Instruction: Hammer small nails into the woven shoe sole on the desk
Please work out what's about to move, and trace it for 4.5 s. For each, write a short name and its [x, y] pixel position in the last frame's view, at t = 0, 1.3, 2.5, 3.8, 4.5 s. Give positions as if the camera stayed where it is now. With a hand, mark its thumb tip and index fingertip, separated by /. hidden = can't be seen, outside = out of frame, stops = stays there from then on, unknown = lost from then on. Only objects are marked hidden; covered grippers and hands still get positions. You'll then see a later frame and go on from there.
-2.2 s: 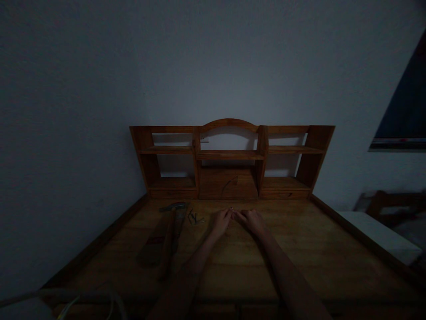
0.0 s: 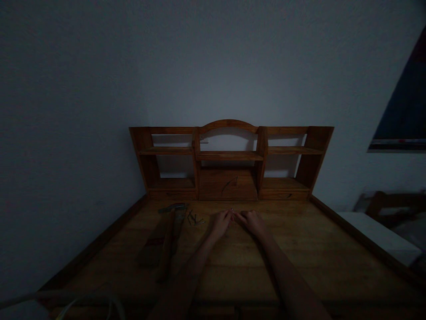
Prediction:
left hand: [230, 211]/[233, 220] [231, 211]/[233, 220] [230, 211]/[233, 220] [231, 211]/[233, 220] [226, 210]/[229, 212]

